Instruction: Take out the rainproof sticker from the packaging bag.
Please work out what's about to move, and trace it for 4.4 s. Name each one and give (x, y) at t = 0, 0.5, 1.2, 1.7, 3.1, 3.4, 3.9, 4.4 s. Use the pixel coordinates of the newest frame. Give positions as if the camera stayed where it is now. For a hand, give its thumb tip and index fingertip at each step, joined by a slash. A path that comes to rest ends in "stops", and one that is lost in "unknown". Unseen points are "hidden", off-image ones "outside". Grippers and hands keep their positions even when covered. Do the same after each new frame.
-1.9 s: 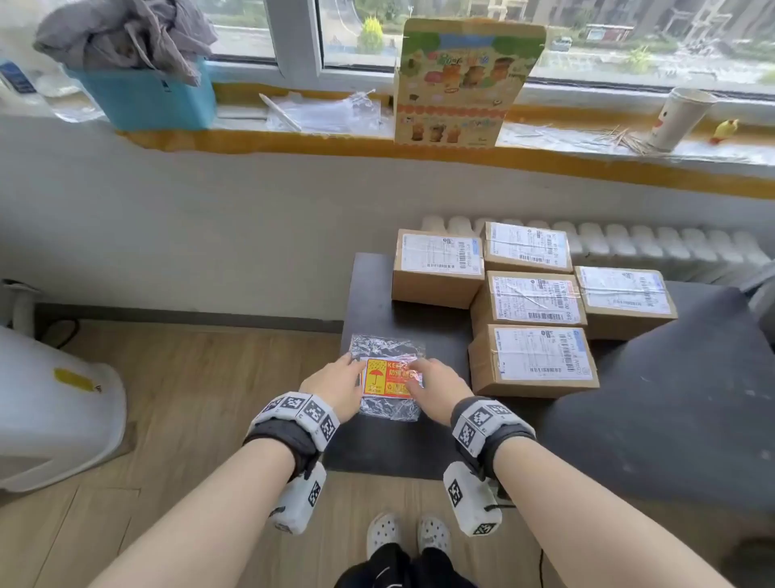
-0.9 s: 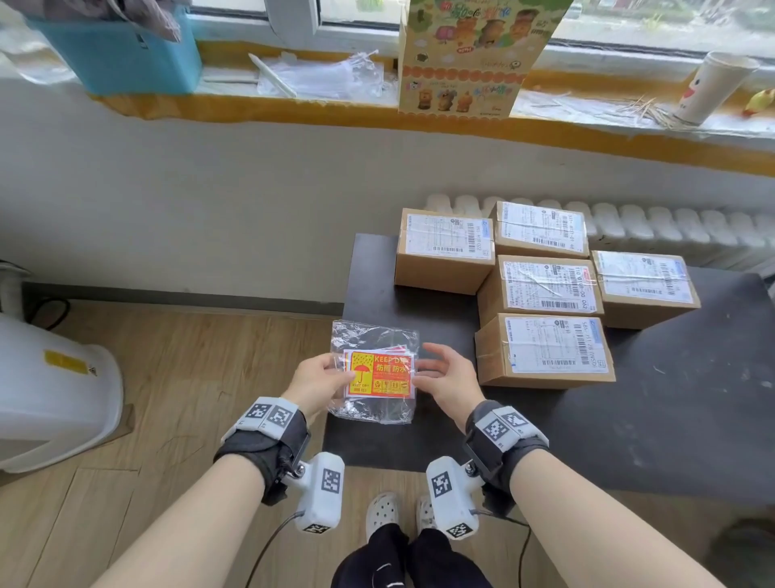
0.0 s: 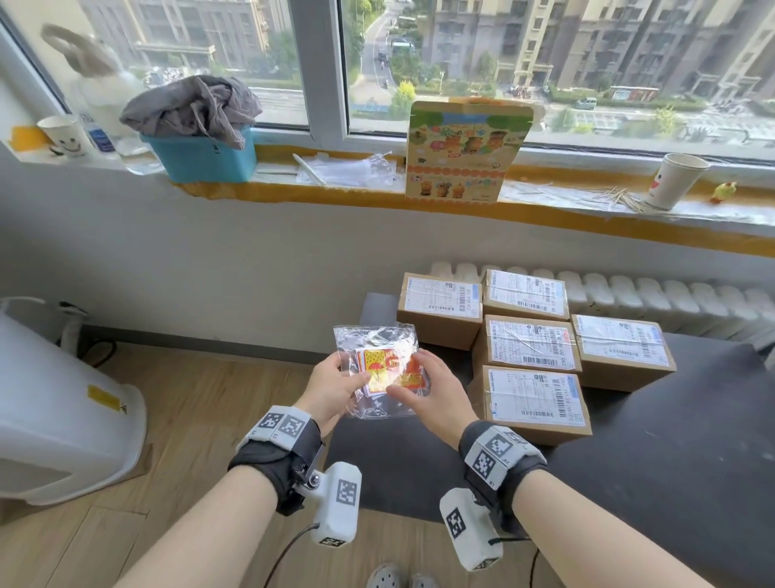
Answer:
clear plastic bag of stickers: (379, 370) (382, 373) (374, 364) (350, 360) (374, 362) (384, 362) (376, 367) (357, 410)
red and yellow keep-dry sticker: hidden hidden hidden hidden hidden (390, 371) (416, 376) (431, 377)
left hand: (370, 374)/(362, 358) (377, 374)/(374, 361) (342, 372)/(341, 363) (331, 364)/(329, 354) (347, 365)/(343, 350) (359, 367)/(354, 354) (348, 374)/(345, 361) (334, 414)/(331, 404)
right hand: (390, 384)/(412, 349) (399, 378)/(406, 365) (442, 359)/(438, 364) (439, 344)/(432, 343) (413, 377)/(409, 359) (413, 370)/(418, 360) (436, 367)/(441, 365) (451, 365)/(455, 362)

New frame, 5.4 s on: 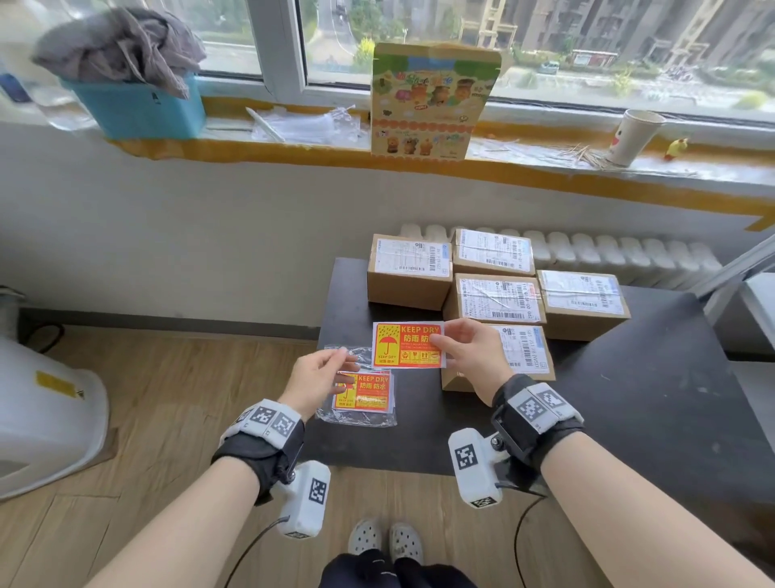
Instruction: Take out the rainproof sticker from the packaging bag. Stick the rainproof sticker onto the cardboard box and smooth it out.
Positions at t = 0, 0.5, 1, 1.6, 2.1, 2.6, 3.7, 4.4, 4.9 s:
red and yellow keep-dry sticker: (408, 344) (414, 341) (392, 330) (391, 341) (414, 327) (423, 310) (429, 317) (460, 319) (458, 332)
white sticker backing paper: hidden hidden hidden hidden (371, 335) (352, 329) (362, 324) stops
left hand: (344, 350)/(354, 358) (377, 351)/(378, 352) (389, 342)/(392, 344) (385, 342)/(387, 343) (346, 347)/(348, 349) (320, 343)/(324, 344) (359, 338)/(361, 337) (457, 341)/(455, 344) (455, 362)/(458, 366)
right hand: (430, 333)/(433, 330) (437, 331)/(448, 316) (391, 360)/(391, 344) (403, 343)/(396, 346) (440, 323)/(433, 323) (453, 310)/(448, 311) (451, 325)/(444, 328) (467, 354)/(472, 347) (517, 387)/(525, 374)

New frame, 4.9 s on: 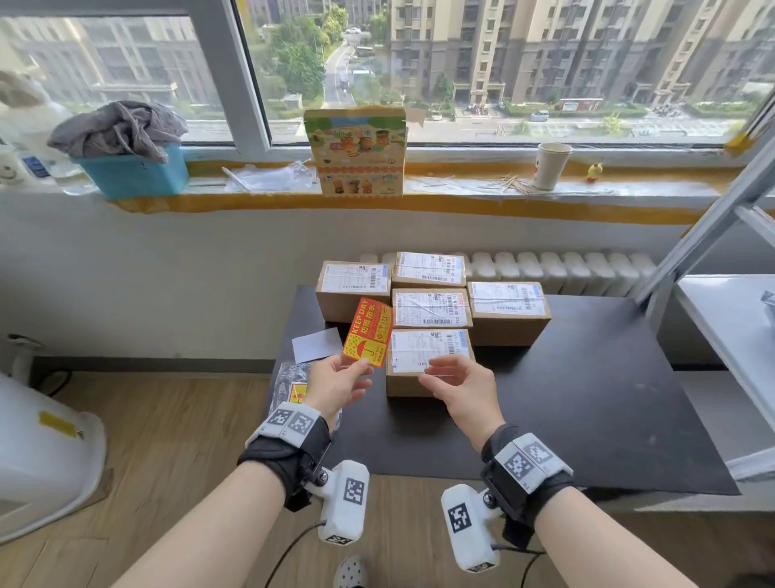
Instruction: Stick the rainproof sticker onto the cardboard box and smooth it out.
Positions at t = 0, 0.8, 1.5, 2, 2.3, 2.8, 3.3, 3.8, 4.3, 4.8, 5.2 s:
red and yellow keep-dry sticker: (368, 331) (379, 338) (358, 328) (346, 325) (350, 322) (381, 335) (399, 342) (409, 366) stops
cardboard box with shipping label: (427, 360) (430, 362) (423, 382) (412, 387) stops
left hand: (367, 358)/(369, 360) (378, 363)/(385, 362) (364, 355)/(370, 352) (352, 352)/(356, 348) (358, 350)/(360, 347) (373, 355)/(374, 353) (381, 348)/(379, 353) (392, 364)/(383, 371) (394, 363)/(384, 373) (391, 361)/(379, 365) (403, 390)/(397, 358)
right hand: (420, 376)/(429, 364) (467, 415)/(471, 363) (460, 401)/(459, 356) (450, 394)/(459, 360) (446, 384)/(454, 358) (437, 346)/(441, 340) (426, 336)/(426, 342) (436, 366)/(438, 373) (435, 366)/(439, 374) (432, 365)/(443, 369) (394, 412)/(407, 346)

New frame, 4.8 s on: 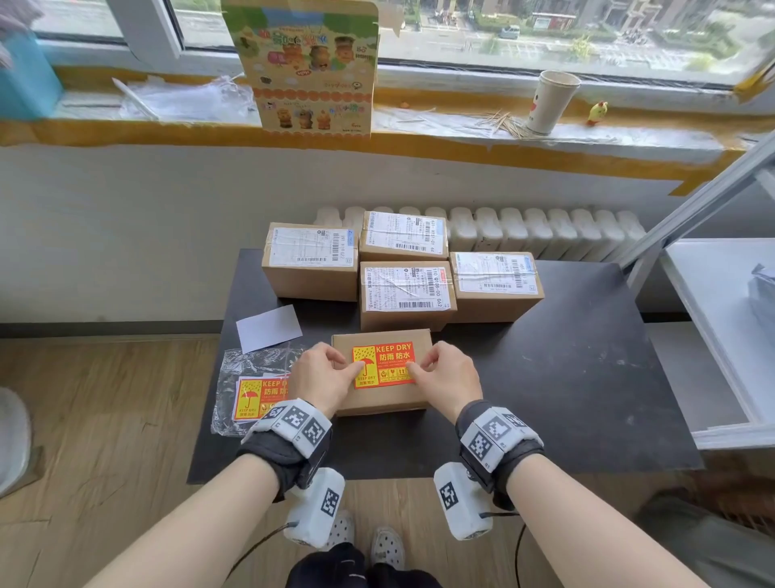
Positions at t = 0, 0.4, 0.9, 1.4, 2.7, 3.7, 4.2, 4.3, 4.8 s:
red and yellow keep-dry sticker: (384, 365) (380, 366) (380, 366) (380, 366) (380, 366) (380, 366) (380, 366) (380, 366) (383, 388)
left hand: (361, 355)/(345, 360) (375, 391)/(367, 349) (372, 400)/(361, 358) (371, 398)/(359, 352) (356, 343)/(334, 328) (369, 371)/(325, 330) (339, 357)/(333, 333) (336, 354)/(332, 329) (337, 343)/(339, 361)
right hand: (409, 358)/(422, 363) (365, 419)/(380, 338) (379, 417)/(392, 339) (387, 422)/(402, 341) (389, 346)/(424, 324) (379, 376)/(418, 320) (404, 354)/(414, 334) (404, 349)/(414, 336) (437, 345)/(430, 347)

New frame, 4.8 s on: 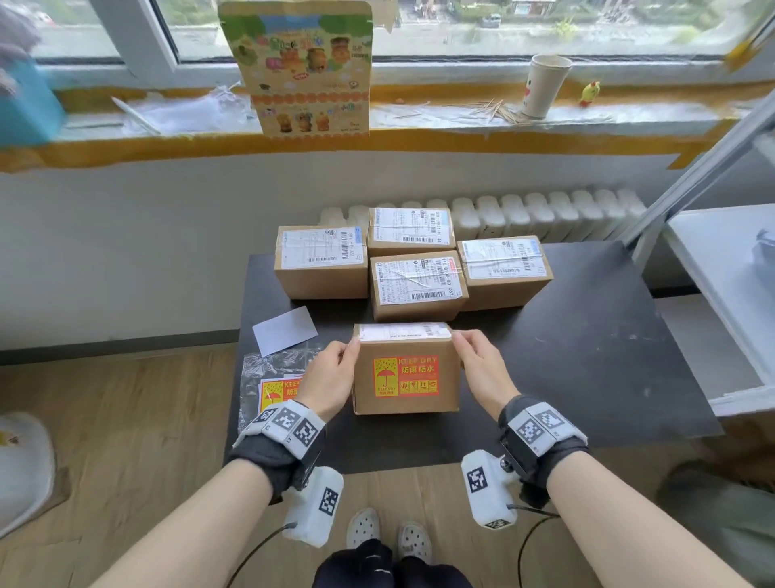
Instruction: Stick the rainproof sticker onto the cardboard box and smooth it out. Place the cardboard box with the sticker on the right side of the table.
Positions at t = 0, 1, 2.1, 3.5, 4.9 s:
clear plastic bag of stickers: (274, 388) (274, 388) (274, 388) (274, 388) (287, 397)
cardboard box with shipping label: (406, 367) (420, 384) (594, 309) (629, 262) (629, 262)
left hand: (356, 335)/(359, 354) (386, 361)/(383, 368) (612, 319)/(603, 292) (398, 308)/(407, 285) (248, 404)/(241, 390)
right hand: (455, 330)/(447, 333) (457, 388)/(461, 399) (647, 323)/(656, 297) (443, 324)/(434, 301) (322, 385)/(319, 372)

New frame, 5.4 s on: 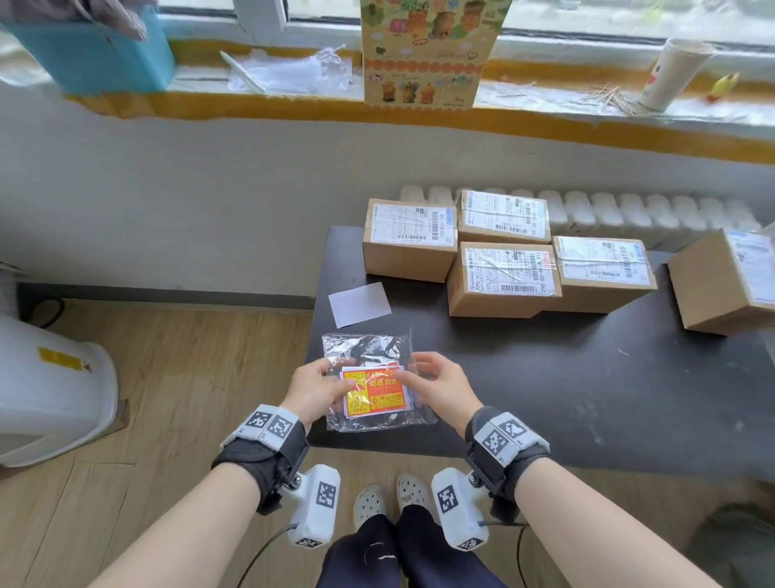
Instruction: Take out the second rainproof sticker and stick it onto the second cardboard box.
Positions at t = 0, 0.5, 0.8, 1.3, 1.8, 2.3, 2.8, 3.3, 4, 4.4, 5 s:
clear plastic bag of stickers: (373, 383) (381, 314) (385, 289) (384, 280) (383, 282) (369, 311) (356, 366) (355, 372) (371, 376) stops
red and yellow keep-dry sticker: hidden hidden hidden hidden (393, 294) (420, 316) (437, 335) (435, 332) (428, 289) (416, 285) (419, 315)
left hand: (354, 382)/(356, 365) (352, 317)/(358, 300) (358, 289)/(364, 272) (355, 278)/(361, 260) (360, 284)/(364, 266) (344, 313)/(347, 299) (339, 367)/(339, 357) (327, 369)/(306, 349) (391, 290)/(399, 296) (393, 271)/(403, 283) (414, 272)/(415, 281)
right hand: (396, 368)/(406, 355) (445, 311)/(451, 283) (468, 283)/(456, 276) (427, 277)/(426, 265) (424, 285)/(431, 280) (443, 290)/(447, 291) (457, 314)/(459, 310) (459, 308)/(456, 310) (452, 282)/(450, 273) (418, 277)/(407, 273) (422, 276)/(411, 278)

